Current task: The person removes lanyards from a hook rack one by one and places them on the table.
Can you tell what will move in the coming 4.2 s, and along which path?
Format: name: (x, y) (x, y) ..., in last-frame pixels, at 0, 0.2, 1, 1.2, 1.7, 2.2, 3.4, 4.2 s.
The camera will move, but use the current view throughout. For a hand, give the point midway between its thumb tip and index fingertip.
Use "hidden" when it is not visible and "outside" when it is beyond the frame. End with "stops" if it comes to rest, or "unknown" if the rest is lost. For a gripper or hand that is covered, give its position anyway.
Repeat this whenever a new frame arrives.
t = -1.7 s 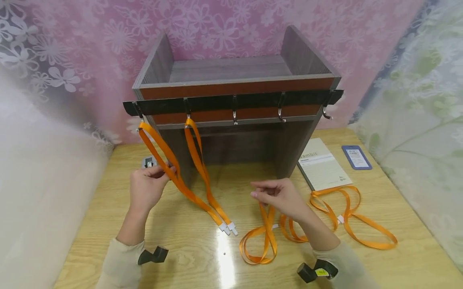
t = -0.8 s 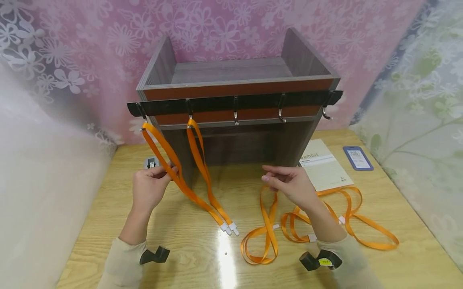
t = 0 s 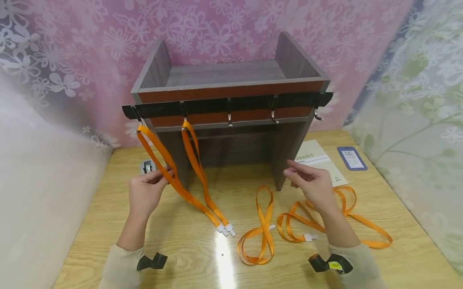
orange lanyard with white clip: (203, 177) (203, 177) (203, 177) (203, 177) (203, 177) (203, 177) (209, 172) (205, 162)
left hand: (178, 170) (178, 171) (171, 176) (170, 175) (169, 177) (185, 170) (210, 161) (205, 150)
right hand: (292, 167) (297, 165) (297, 153) stops

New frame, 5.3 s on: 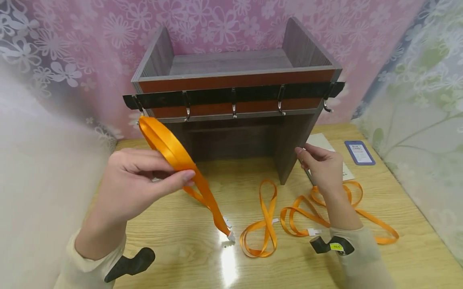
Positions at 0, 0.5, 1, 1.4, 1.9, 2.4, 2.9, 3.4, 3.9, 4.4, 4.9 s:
orange lanyard with white clip: (194, 177) (168, 187) (181, 210) (193, 216) (203, 227) (208, 228) (207, 230) (205, 229) (207, 231) stops
left hand: (195, 176) (183, 207) (198, 226) (208, 236) (215, 244) (220, 252) (221, 255) (216, 249) (219, 243) (204, 221) (191, 203)

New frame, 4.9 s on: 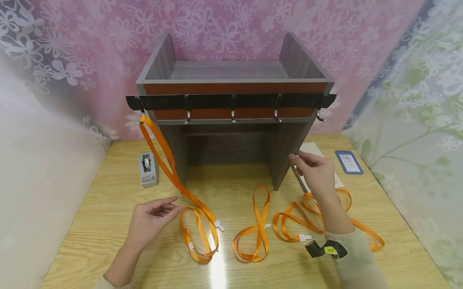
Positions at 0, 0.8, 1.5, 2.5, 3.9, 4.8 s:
orange lanyard with white clip: (174, 179) (174, 177) (170, 170) (167, 157) (92, 178) (119, 206)
left hand: (186, 205) (178, 178) (178, 175) (170, 155) (104, 181) (127, 207)

